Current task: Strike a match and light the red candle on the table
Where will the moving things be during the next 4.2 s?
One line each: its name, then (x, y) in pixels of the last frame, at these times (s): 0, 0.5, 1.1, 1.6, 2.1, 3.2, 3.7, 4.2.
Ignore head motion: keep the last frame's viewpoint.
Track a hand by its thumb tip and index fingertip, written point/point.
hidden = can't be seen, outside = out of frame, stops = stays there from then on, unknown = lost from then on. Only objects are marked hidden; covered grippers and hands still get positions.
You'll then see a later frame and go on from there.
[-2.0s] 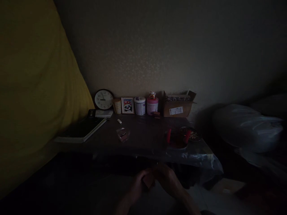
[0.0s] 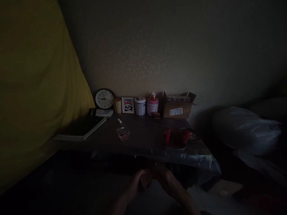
small brown matchbox: (146, 179) (145, 175) (144, 172) (144, 170) (142, 169) (147, 171) (147, 172) (147, 168)
left hand: (146, 169)/(150, 173) (146, 167)/(150, 164) (142, 162)/(147, 159) (141, 162)/(145, 158) (141, 160)/(143, 159) (144, 163)/(143, 163) (145, 161)/(145, 162) (145, 162)/(147, 160)
right hand: (155, 172)/(153, 176) (156, 170)/(151, 172) (156, 166)/(155, 167) (150, 168)/(149, 169) (146, 175)/(146, 163) (147, 180)/(147, 171) (147, 180)/(148, 167) (149, 174)/(149, 163)

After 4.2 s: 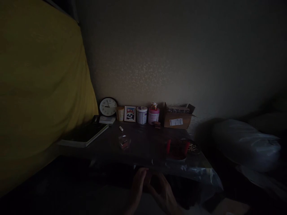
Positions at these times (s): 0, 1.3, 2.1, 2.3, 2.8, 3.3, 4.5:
small brown matchbox: (147, 179) (152, 175) (155, 175) (156, 175) (149, 175) hidden (153, 182)
wooden matchstick: hidden hidden hidden hidden (155, 176) (155, 178) (160, 185)
left hand: (145, 172)/(147, 170) (152, 173)/(152, 170) (151, 176)/(153, 170) stops
right hand: (149, 185)/(149, 173) (156, 176)/(154, 169) (162, 172)/(161, 172) (161, 172)/(160, 173) (159, 173)/(157, 174) (158, 176)/(156, 173) (165, 185)/(161, 180)

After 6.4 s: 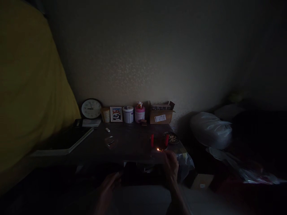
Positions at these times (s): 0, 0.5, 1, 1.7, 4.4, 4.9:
wooden matchstick: (161, 150) (159, 146) (157, 142) (157, 136) (180, 141) (171, 134)
right hand: (163, 153)/(162, 153) (162, 148)/(161, 148) (160, 144)/(159, 143) (160, 138)/(159, 138) (181, 144)/(181, 144) (172, 134)/(172, 134)

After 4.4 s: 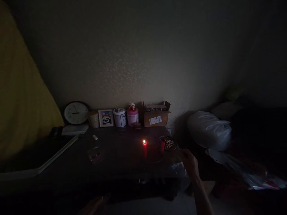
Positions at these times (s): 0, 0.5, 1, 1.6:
wooden matchstick: (179, 149) (168, 139) hidden hidden
right hand: (180, 153)/(180, 152) (169, 139)/(169, 139) (147, 175)/(144, 181) (129, 185)/(127, 189)

